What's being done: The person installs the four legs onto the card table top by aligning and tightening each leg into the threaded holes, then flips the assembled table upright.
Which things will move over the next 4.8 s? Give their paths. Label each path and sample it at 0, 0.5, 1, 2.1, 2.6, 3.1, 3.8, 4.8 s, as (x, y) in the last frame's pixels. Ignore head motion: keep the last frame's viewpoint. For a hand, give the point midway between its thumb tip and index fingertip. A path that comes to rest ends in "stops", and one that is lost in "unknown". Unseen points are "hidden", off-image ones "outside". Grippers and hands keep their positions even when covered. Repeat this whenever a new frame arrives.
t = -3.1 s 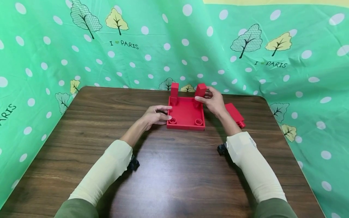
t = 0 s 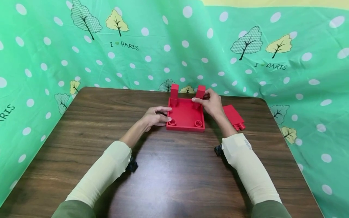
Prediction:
left hand: (177, 115) (176, 115) (176, 114) (173, 118) (173, 121) (172, 124) (171, 130) (170, 134)
right hand: (204, 97) (204, 97) (209, 98) (237, 105) (242, 110) (243, 111) (246, 111) (245, 107)

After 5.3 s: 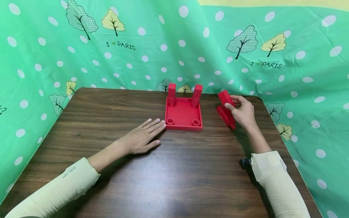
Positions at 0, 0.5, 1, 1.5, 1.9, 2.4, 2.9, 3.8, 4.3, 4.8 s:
red square table leg: (227, 102) (219, 104) (208, 106) (198, 106) (192, 106) (186, 107) (182, 108) (174, 109) (172, 112) (172, 113)
right hand: (234, 99) (225, 101) (215, 103) (205, 104) (199, 104) (193, 106) (189, 106) (181, 108) (179, 111) (179, 112)

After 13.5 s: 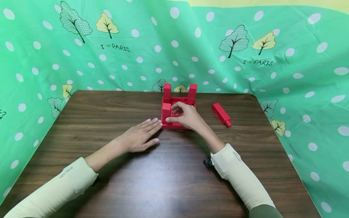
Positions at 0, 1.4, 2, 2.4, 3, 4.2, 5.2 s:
red square table leg: (221, 114) hidden (222, 115) (222, 114) (222, 114) (214, 112) (203, 107)
left hand: (165, 133) (173, 140) (182, 140) unknown
right hand: (174, 114) (210, 108) (224, 106) (228, 109) (226, 111) (219, 108) (210, 106)

